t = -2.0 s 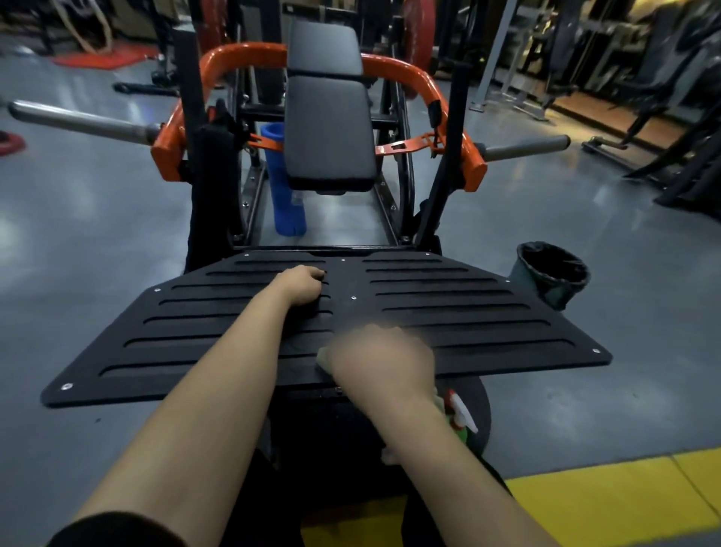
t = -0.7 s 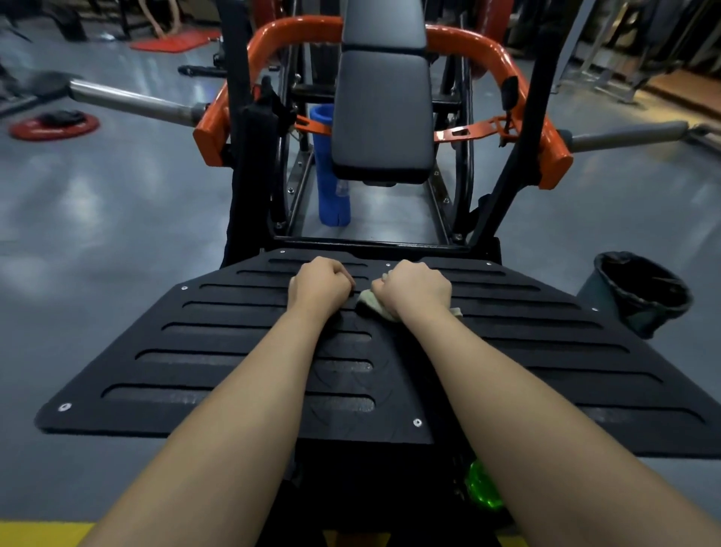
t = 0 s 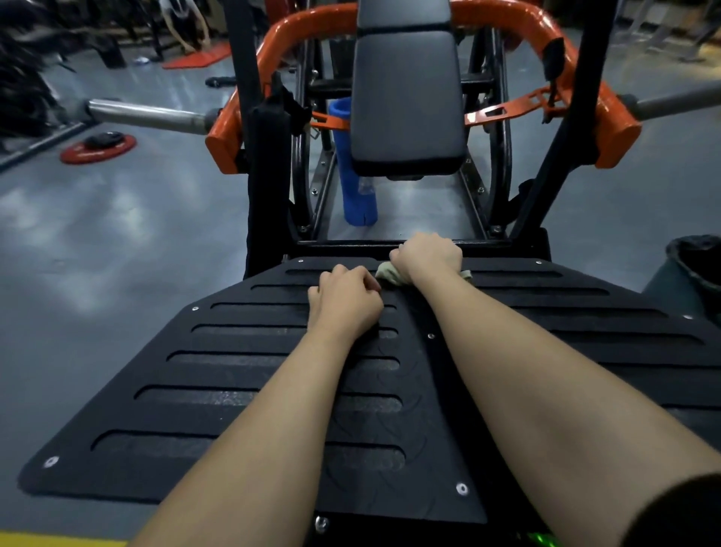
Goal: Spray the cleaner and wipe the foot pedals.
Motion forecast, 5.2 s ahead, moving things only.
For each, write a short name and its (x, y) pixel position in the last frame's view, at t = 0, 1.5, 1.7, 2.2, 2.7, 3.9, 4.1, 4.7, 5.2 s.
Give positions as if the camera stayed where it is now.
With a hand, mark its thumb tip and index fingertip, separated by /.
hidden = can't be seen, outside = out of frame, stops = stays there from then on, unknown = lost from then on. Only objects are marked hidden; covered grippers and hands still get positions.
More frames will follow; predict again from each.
pale green cleaning cloth: (394, 273) (434, 373) (436, 374) (432, 375) (436, 401) (368, 330) (366, 299) (365, 258) (369, 255)
left hand: (365, 290)/(378, 288) (369, 286)/(373, 287) (371, 288)/(374, 284) (359, 285)/(361, 275) (305, 321)/(305, 308) (304, 324)/(303, 307) (304, 323)/(304, 307) (306, 317)/(306, 306) (320, 316)/(304, 306)
right hand: (405, 250)/(415, 257) (428, 337)/(459, 351) (428, 337)/(458, 349) (425, 336)/(457, 354) (429, 381)/(456, 372) (356, 327)/(393, 316) (359, 297)/(392, 289) (366, 251)/(374, 258) (362, 253)/(392, 255)

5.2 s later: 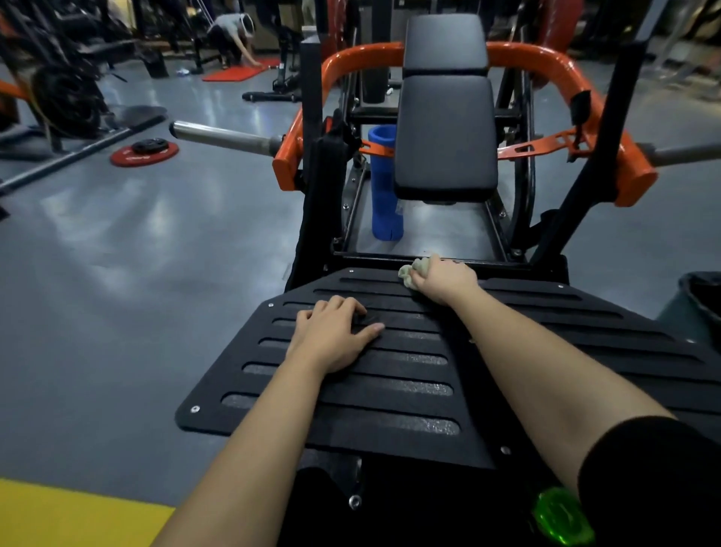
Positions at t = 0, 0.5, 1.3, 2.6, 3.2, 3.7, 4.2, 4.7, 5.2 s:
pale green cleaning cloth: (415, 272) (426, 359) (408, 357) (388, 264) (374, 286) (390, 344) (357, 410) (342, 361) (342, 306)
left hand: (382, 320)/(365, 311) (375, 326)/(363, 317) (369, 323)/(365, 313) (370, 326)/(366, 318) (357, 311)/(363, 307) (284, 306)/(280, 294) (245, 325)/(238, 333) (244, 324)/(231, 340) (238, 325)/(227, 341)
right hand: (409, 271)/(432, 273) (417, 365)/(449, 365) (405, 352)/(433, 355) (390, 259)/(403, 257) (372, 285)/(386, 284) (381, 346)/(404, 349) (346, 414)/(386, 408) (330, 360)/(360, 358) (337, 304)/(355, 314)

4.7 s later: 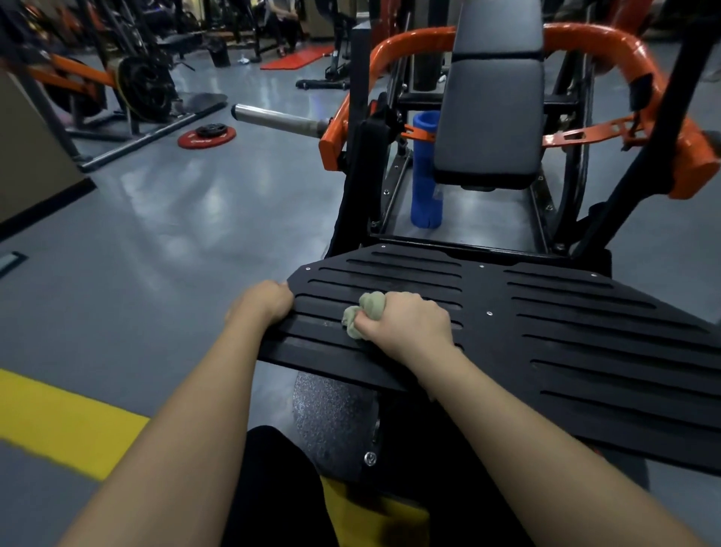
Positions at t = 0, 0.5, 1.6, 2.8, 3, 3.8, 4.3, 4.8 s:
pale green cleaning cloth: (365, 314) (370, 271) (382, 236) (373, 297) (352, 316) (350, 293) (368, 256) (378, 244)
right hand: (354, 309)/(382, 314) (366, 268)/(381, 279) (378, 231)/(396, 238) (368, 297)/(391, 297) (338, 318)/(371, 318) (341, 264)/(361, 274) (369, 235)/(381, 243) (378, 230)/(389, 236)

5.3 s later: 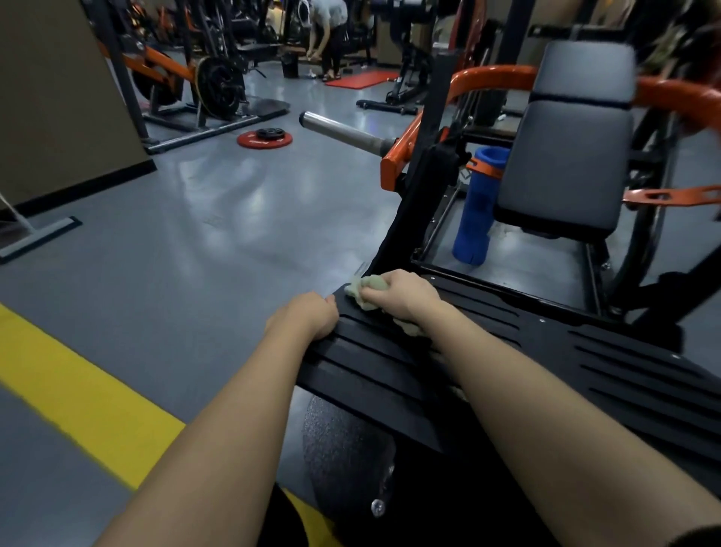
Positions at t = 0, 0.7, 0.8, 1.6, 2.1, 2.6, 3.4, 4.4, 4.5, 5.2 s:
pale green cleaning cloth: (373, 294) (298, 364) (279, 349) (364, 280) (395, 267) (384, 281) (673, 454) (652, 478) (649, 488) outside
left hand: (325, 294)/(308, 306) (271, 329)/(272, 344) (268, 340)/(269, 350) (304, 315)/(306, 322) (303, 312)/(303, 312) (306, 312)/(302, 309) (466, 342)/(467, 288) (556, 416)/(531, 385) (557, 415)/(533, 386) (541, 404)/(530, 387)
right hand: (362, 291)/(375, 299) (289, 370)/(319, 384) (269, 351)/(298, 361) (364, 273)/(378, 288) (402, 269)/(403, 276) (384, 274)/(400, 286) (682, 451)/(702, 472) (673, 464)/(671, 414) (668, 471)/(653, 440) outside

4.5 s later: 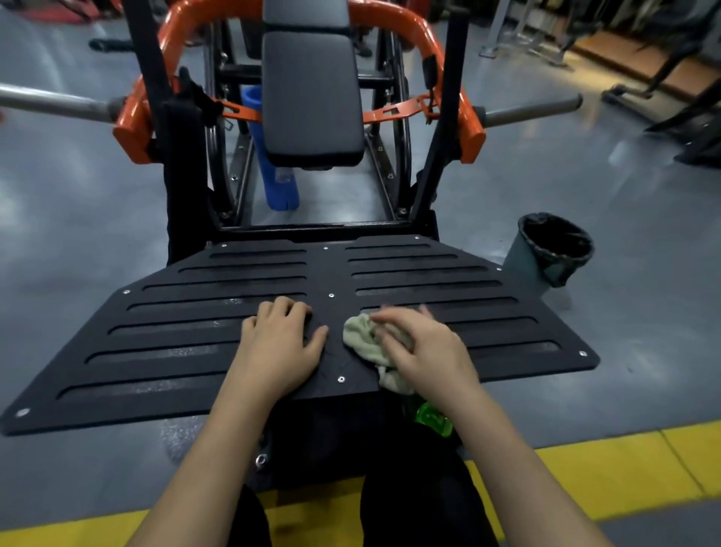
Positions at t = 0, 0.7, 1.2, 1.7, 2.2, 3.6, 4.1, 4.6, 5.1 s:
pale green cleaning cloth: (376, 343) (537, 332) (367, 347) (503, 310) (409, 300) (359, 283) (479, 274) (291, 286) (461, 253)
left hand: (324, 323)/(310, 308) (312, 320)/(308, 309) (312, 323)/(307, 309) (313, 322)/(308, 309) (308, 322)/(308, 309) (303, 319)/(306, 309) stops
right hand: (382, 327)/(375, 310) (545, 326)/(530, 309) (372, 346)/(362, 318) (500, 301)/(536, 301) (408, 312)/(419, 290) (342, 299)/(349, 271) (498, 288)/(498, 278) (311, 303)/(291, 262) (473, 272)/(484, 262)

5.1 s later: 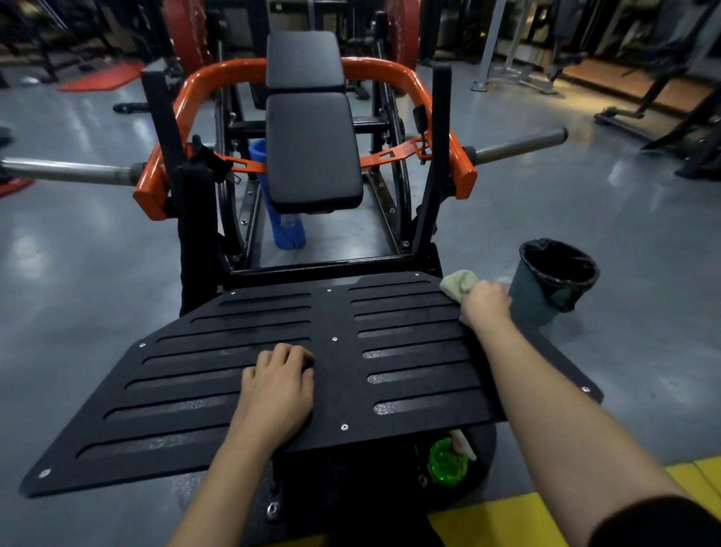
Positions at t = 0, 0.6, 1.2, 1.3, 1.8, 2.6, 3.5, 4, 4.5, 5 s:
pale green cleaning cloth: (460, 289) (408, 303) (324, 300) (325, 301) (417, 270) (442, 276) (367, 373) (364, 382) (167, 428) (173, 432)
left hand: (309, 363)/(310, 354) (310, 364)/(311, 356) (314, 362)/(314, 354) (312, 363)/(312, 355) (314, 361)/(315, 354) (311, 362)/(315, 357) (313, 368)/(310, 357) (276, 368)/(286, 355) (64, 405)/(73, 424) (70, 397)/(67, 440)
right hand: (473, 308)/(483, 297) (431, 317)/(421, 311) (333, 310)/(336, 305) (347, 306)/(345, 303) (428, 278)/(425, 276) (455, 281)/(457, 278) (387, 394)/(371, 367) (373, 389)/(354, 364) (136, 443)/(168, 387) (163, 421)/(168, 425)

